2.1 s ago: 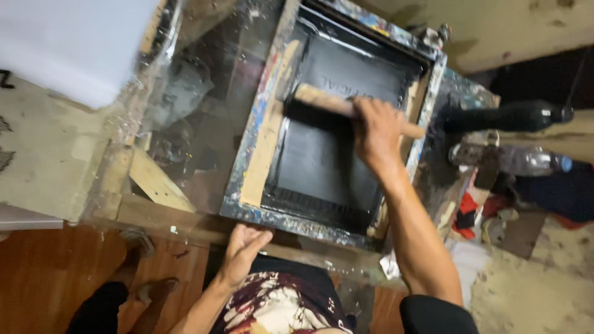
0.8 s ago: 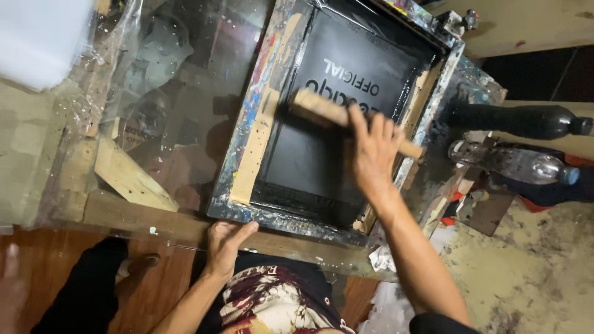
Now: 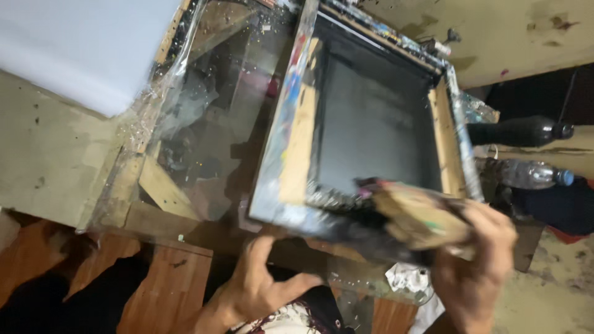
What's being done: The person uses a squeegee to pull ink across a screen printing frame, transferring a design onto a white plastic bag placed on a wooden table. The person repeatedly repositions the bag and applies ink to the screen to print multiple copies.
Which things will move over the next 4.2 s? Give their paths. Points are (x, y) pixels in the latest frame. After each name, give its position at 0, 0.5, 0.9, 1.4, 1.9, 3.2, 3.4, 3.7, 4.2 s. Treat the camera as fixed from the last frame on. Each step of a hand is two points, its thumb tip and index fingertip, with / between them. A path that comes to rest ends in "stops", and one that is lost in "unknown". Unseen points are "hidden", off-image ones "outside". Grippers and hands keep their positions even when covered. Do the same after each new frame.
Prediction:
wooden squeegee: (427, 218) (589, 116) outside outside (450, 205) (348, 207) (350, 208) (345, 207) (368, 114)
paint-splattered screen printing frame: (369, 135) (422, 120) (422, 121) (422, 123) (388, 144) (345, 139) stops
clear printed plastic bag: hidden (328, 178) (332, 177) (296, 172) (197, 154) hidden hidden hidden hidden
left hand: (315, 275)/(307, 241) (278, 215)/(258, 187) (272, 200)/(271, 201) (210, 190)/(200, 187) (209, 235)/(187, 218) (273, 245)/(260, 236) (274, 236)/(267, 226) (277, 232)/(267, 226) (280, 235)/(261, 254)
right hand: (443, 226)/(457, 206) (592, 169)/outside unknown

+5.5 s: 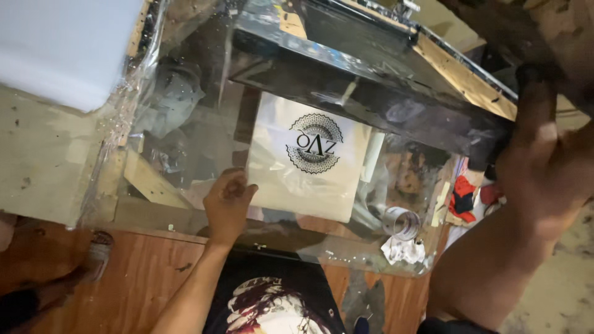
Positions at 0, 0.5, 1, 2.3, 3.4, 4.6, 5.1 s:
wooden squeegee: hidden (510, 7) (500, 31) (349, 41) (322, 178) (374, 179) (508, 35)
paint-splattered screen printing frame: hidden (384, 68) (376, 70) (318, 113) (324, 114) (323, 95) (378, 73)
clear printed plastic bag: (311, 148) (313, 143) (271, 155) (46, 259) hidden hidden hidden
left hand: (254, 187)/(245, 175) (266, 181)/(265, 173) (193, 202)/(193, 188) (270, 228)/(260, 210) (262, 213)/(255, 209) (290, 240)/(274, 213) (254, 187)/(237, 168)

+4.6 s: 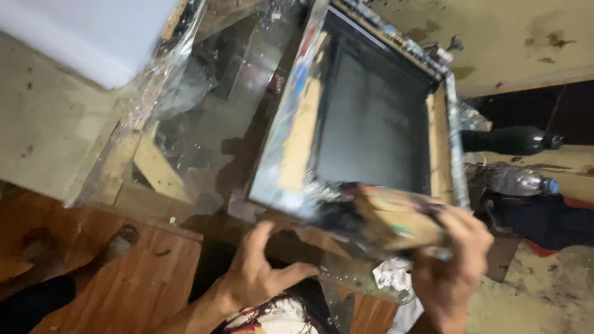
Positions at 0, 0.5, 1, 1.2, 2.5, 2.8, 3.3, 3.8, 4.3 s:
wooden squeegee: (404, 221) (559, 117) (567, 108) (570, 105) (382, 177) (407, 74) (375, 116) (344, 202) (346, 177)
paint-splattered screen printing frame: (367, 130) (423, 120) (426, 120) (427, 120) (347, 134) (339, 134) (344, 132) (344, 137) (343, 139)
clear printed plastic bag: hidden (325, 164) (327, 164) (329, 166) (167, 133) stops
left hand: (310, 266)/(295, 234) (268, 199)/(255, 176) (271, 193)/(272, 188) (278, 198)/(267, 184) (271, 246)/(252, 228) (266, 237)/(243, 239) (266, 240)/(249, 231) (264, 231)/(254, 219) (263, 228)/(257, 226)
right hand: (425, 228)/(438, 211) (564, 175)/(558, 175) unknown

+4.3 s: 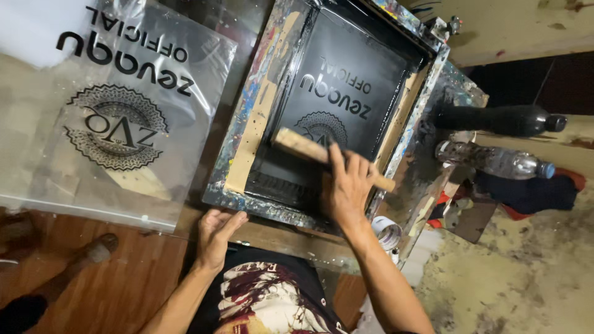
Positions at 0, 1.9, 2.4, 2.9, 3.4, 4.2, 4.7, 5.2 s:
wooden squeegee: (332, 161) outside outside (539, 128) (364, 208) (371, 77) (329, 189) (328, 176)
paint-splattered screen printing frame: (329, 116) (430, 97) (420, 101) (397, 119) (353, 122) (334, 113) stops
clear printed plastic bag: hidden (313, 152) (313, 155) (56, 62) (37, 84) stops
left hand: (244, 215)/(238, 213) (250, 191)/(247, 180) (227, 175)/(220, 167) outside (272, 266)/(254, 229) (256, 233)/(229, 228) (248, 216)/(238, 201) (253, 211)/(245, 211)
right hand: (327, 175)/(333, 144) outside (591, 174)/outside (522, 192)/(550, 181) (386, 221)/(402, 216) (368, 89)/(369, 60) (329, 200)/(326, 177) (324, 185)/(324, 161)

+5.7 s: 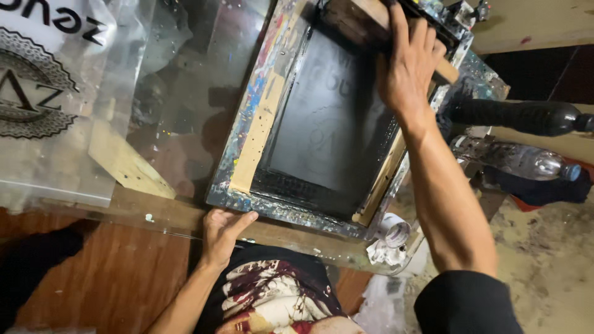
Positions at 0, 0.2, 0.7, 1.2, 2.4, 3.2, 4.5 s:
wooden squeegee: (390, 37) (382, 83) outside outside (481, 230) (356, 177) (347, 145)
paint-splattered screen printing frame: (339, 116) (345, 113) (419, 115) (440, 90) (406, 153) (349, 113) (341, 108)
clear printed plastic bag: hidden hidden (313, 196) (318, 148) (111, 127) (115, 128) hidden
left hand: (258, 214)/(237, 234) (265, 231)/(242, 249) (281, 217)/(259, 169) (247, 185)/(243, 183) outside (265, 243)/(243, 228) (261, 224)/(247, 201)
right hand: (379, 60)/(395, 9) (382, 109)/(400, 68) (562, 233)/(550, 236) outside/(569, 234) (502, 270)/(533, 270) (357, 180)/(352, 154) (341, 160)/(346, 130)

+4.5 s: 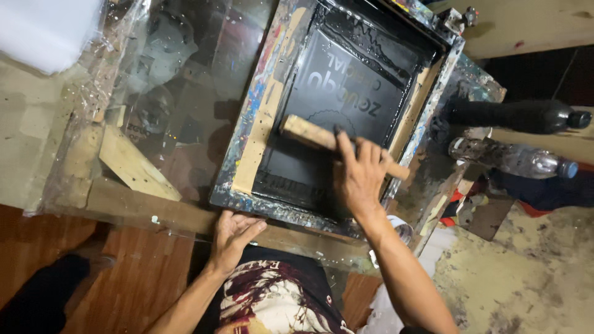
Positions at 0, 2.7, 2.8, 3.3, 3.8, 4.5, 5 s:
wooden squeegee: (343, 148) (508, 105) (508, 121) (518, 117) (514, 82) (377, 184) (392, 24)
paint-splattered screen printing frame: (339, 113) (391, 115) (386, 118) (393, 114) (394, 106) (346, 117) (334, 109)
clear printed plastic bag: hidden (305, 185) (305, 189) (307, 188) (180, 139) (75, 119) (75, 119)
left hand: (262, 227)/(248, 205) (248, 206)/(237, 184) (250, 201)/(244, 189) (253, 183)/(255, 183) (78, 164)/(54, 165) (268, 248)/(252, 222) (262, 230)/(238, 230)
right hand: (339, 163)/(342, 133) (502, 184)/(507, 190) (508, 180)/(508, 186) (518, 177)/(507, 184) (510, 182)/(502, 194) (395, 198)/(408, 188) (384, 39)/(390, 4)

